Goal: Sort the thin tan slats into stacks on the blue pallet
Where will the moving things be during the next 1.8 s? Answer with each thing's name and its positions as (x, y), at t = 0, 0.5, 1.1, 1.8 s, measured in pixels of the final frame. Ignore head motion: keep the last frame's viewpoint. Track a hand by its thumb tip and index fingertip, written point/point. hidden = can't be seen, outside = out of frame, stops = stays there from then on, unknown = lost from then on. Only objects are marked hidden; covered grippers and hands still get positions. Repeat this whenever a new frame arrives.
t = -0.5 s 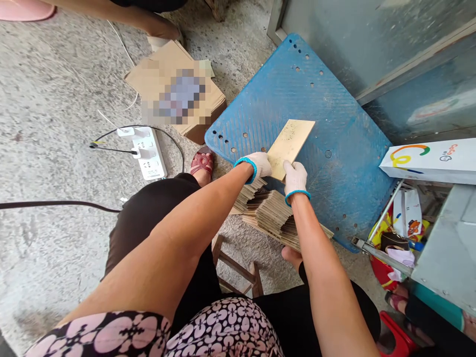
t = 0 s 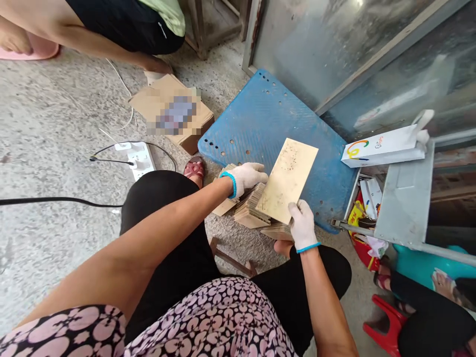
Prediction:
bundle of thin tan slats: (286, 181) (268, 219) (263, 245) (223, 220)
left hand: (266, 182)/(263, 171) (257, 218)/(260, 210) (245, 244)/(254, 238) (222, 192)/(231, 178)
right hand: (289, 204)/(289, 206) (266, 248)/(265, 241) (277, 251)/(275, 244) (235, 225)/(234, 224)

